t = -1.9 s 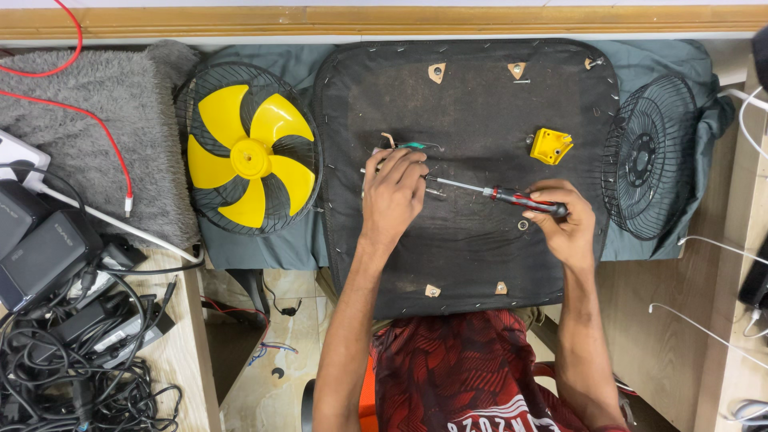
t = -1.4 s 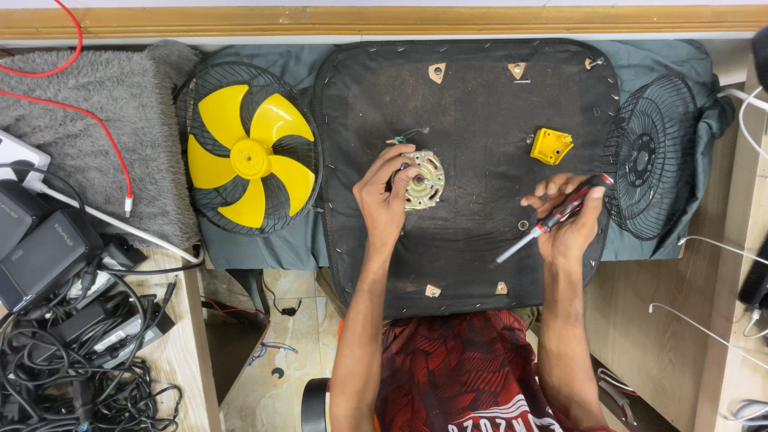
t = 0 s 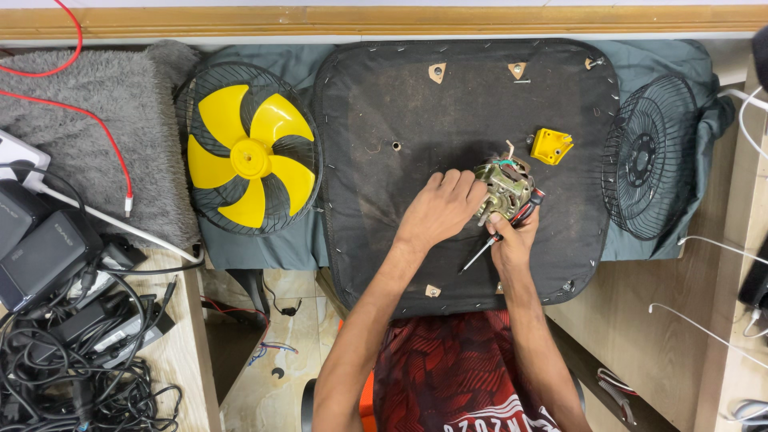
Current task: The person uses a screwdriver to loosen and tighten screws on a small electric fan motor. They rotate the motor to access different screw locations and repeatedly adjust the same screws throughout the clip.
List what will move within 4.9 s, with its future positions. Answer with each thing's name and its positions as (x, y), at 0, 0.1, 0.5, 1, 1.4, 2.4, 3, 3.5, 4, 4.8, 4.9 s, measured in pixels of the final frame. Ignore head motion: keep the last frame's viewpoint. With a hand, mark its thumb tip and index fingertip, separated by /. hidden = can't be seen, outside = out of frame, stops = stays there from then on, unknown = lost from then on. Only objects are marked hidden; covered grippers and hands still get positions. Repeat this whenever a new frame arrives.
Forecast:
red and black screwdriver: (504, 229) (504, 229) (502, 232) (491, 231) (493, 243) (518, 228) (497, 238) stops
metal fan motor: (504, 188) (505, 188) (497, 192) (459, 159) (452, 147) (458, 163) (455, 144) stops
left hand: (469, 195)/(466, 195) (474, 196)/(466, 196) (470, 196)/(456, 200) (462, 164)/(447, 173) (472, 177)/(459, 183) (477, 192)/(471, 186) (475, 170)/(473, 167) (476, 175)/(473, 171) stops
right hand: (492, 215)/(515, 192) (489, 216)/(514, 191) (478, 219)/(517, 188) (500, 204)/(499, 192) (503, 207)/(488, 206) (546, 244)/(536, 237) (503, 257)/(487, 254) (500, 255)/(483, 253) stops

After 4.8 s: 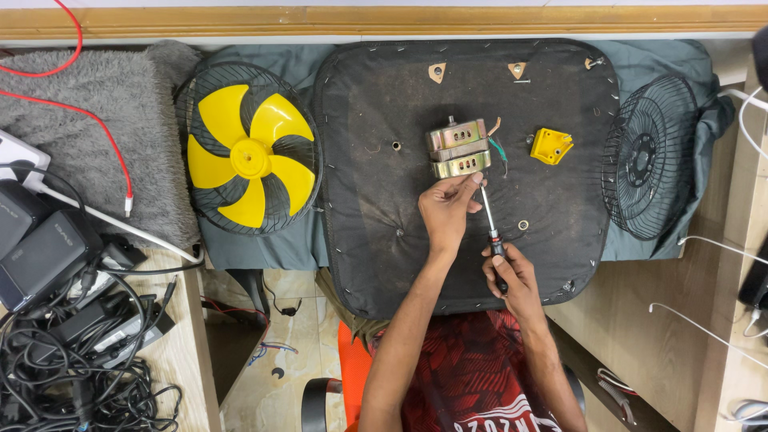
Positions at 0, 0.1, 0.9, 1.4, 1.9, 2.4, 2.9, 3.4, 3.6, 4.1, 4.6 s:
red and black screwdriver: (494, 238) (494, 238) (506, 223) (499, 218) (492, 208) (498, 207) (500, 209) (502, 206) (501, 205) (495, 209) (491, 212)
metal fan motor: (458, 149) (458, 149) (462, 145) (456, 133) (450, 126) stops
left hand: (476, 176)/(474, 173) (476, 176)/(474, 172) (485, 178)/(473, 163) (452, 159)/(481, 123) (447, 156)/(475, 120) (447, 155)/(475, 121) (454, 160)/(474, 122) stops
right hand: (497, 255)/(484, 255) (498, 255)/(484, 254) (507, 255)/(500, 236) (513, 238)/(492, 228) (496, 225)/(482, 225) (498, 222)/(511, 207) (525, 230)/(493, 218) (504, 226)/(516, 207) (500, 224)/(512, 207) (507, 232)/(505, 230) (485, 236)/(502, 222)

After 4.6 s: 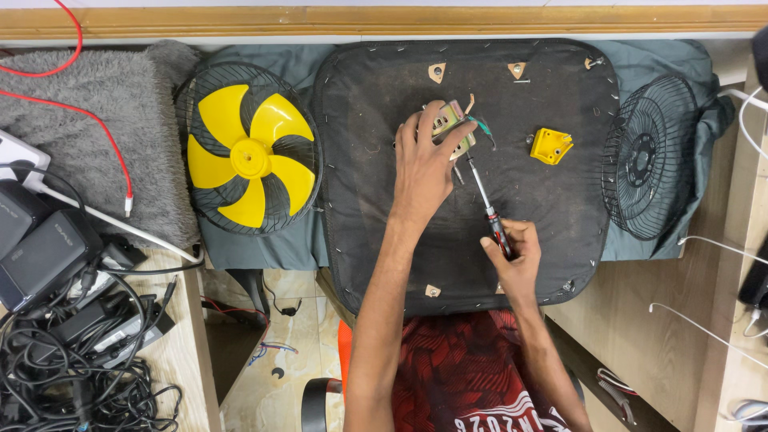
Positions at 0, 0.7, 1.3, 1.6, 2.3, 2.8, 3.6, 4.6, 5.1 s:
red and black screwdriver: (491, 212) (497, 210) (501, 209) (510, 210) (511, 202) (510, 204) (508, 206) (514, 196) (507, 201)
left hand: (453, 161)/(472, 125) (448, 161)/(473, 123) (454, 143)/(471, 118) (460, 157)/(474, 152) (456, 156)/(474, 149) (455, 148)/(474, 142) (461, 150)/(477, 140) (469, 142)/(473, 140) (470, 142)/(475, 131)
right hand: (484, 236)/(501, 223) (505, 230)/(514, 225) (528, 227)/(507, 215) (540, 230)/(521, 213) (528, 226)/(521, 212) (511, 236)/(528, 220) (512, 226)/(527, 223) (521, 218)/(543, 206) (521, 225)/(525, 214)

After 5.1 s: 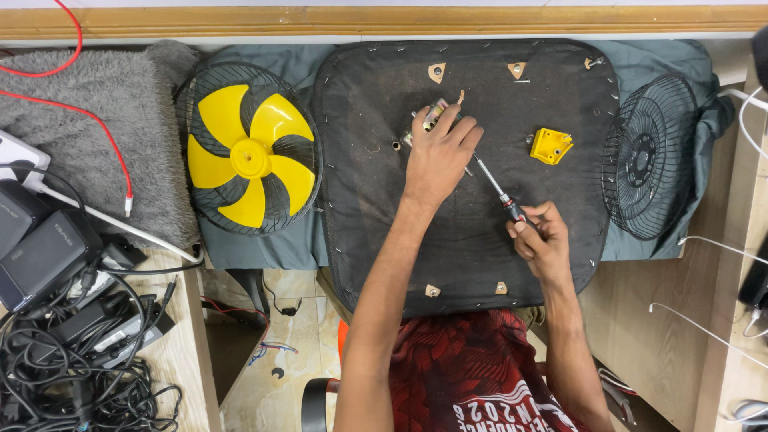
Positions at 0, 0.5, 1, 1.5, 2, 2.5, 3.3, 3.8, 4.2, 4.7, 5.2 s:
red and black screwdriver: (506, 200) (507, 199) (519, 194) (519, 187) (518, 183) (540, 180) (535, 190) (535, 191) (535, 193) (535, 189) (532, 186)
metal fan motor: (438, 131) (437, 131) (438, 132) (437, 132) (437, 130) (434, 130) (468, 164) (468, 169) (450, 175) (453, 176) (429, 174)
left hand: (469, 142)/(474, 131) (469, 140)/(475, 130) (469, 139)/(473, 132) (470, 136)/(473, 129) (458, 143)/(475, 130) (463, 155)/(463, 152) (477, 161)/(473, 135) (477, 190)/(460, 138) (447, 164)/(436, 155) (431, 159)/(455, 159) (394, 153)/(441, 153)
right hand: (521, 225)/(525, 213) (508, 224)/(527, 203) (541, 220)/(538, 201) (530, 206)/(542, 198) (560, 196)/(544, 197) (582, 205)/(565, 199) (571, 204)/(563, 191) (577, 204)/(571, 194) (580, 203)/(570, 193) stops

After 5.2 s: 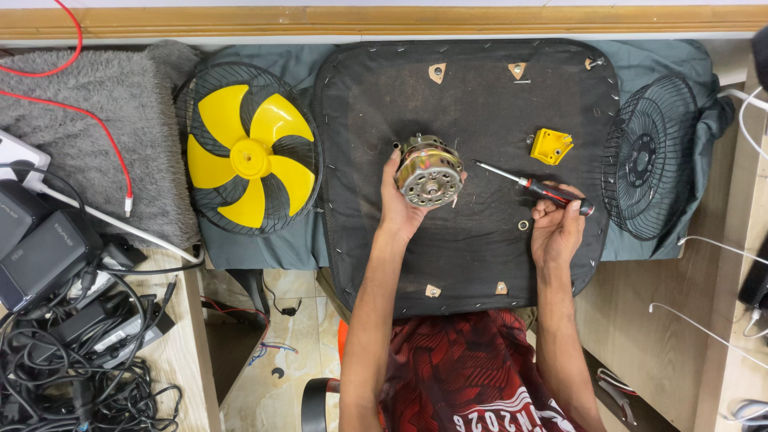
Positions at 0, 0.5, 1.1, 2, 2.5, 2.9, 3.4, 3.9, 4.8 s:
red and black screwdriver: (532, 185) (531, 186) (533, 193) (511, 185) (496, 169) (495, 168) (493, 171) stops
metal fan motor: (428, 173) (431, 169) (446, 173) (422, 163) stops
left hand: (394, 151)/(441, 152) (407, 165)/(430, 154) (469, 190)/(420, 158) (442, 166)/(412, 132) (442, 167)/(418, 138) stops
right hand: (580, 201)/(567, 187) (579, 203)/(565, 188) (578, 205)/(568, 190) (554, 196)/(550, 184) (542, 177)/(536, 168) (555, 180)/(530, 175) (519, 190)/(530, 180) (536, 177)/(532, 181) (524, 201)/(540, 184)

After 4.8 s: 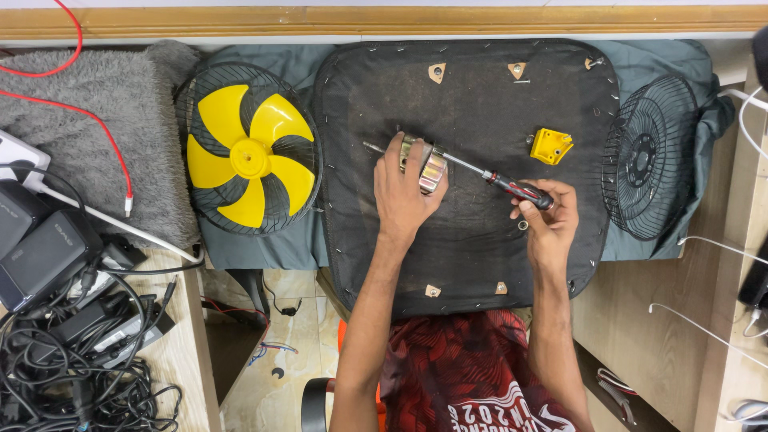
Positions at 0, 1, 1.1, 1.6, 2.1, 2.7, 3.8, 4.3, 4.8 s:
red and black screwdriver: (492, 176) (490, 178) (490, 179) (490, 180) (494, 176) (488, 180) (488, 180) (480, 185) (520, 167)
right hand: (524, 201)/(540, 184) (545, 194)/(525, 188) (549, 190)/(527, 190) (551, 195)/(535, 183) (548, 194)/(537, 181) (545, 189)/(527, 179) (540, 183)/(517, 187) (513, 192)/(504, 193) (550, 195)/(535, 186)

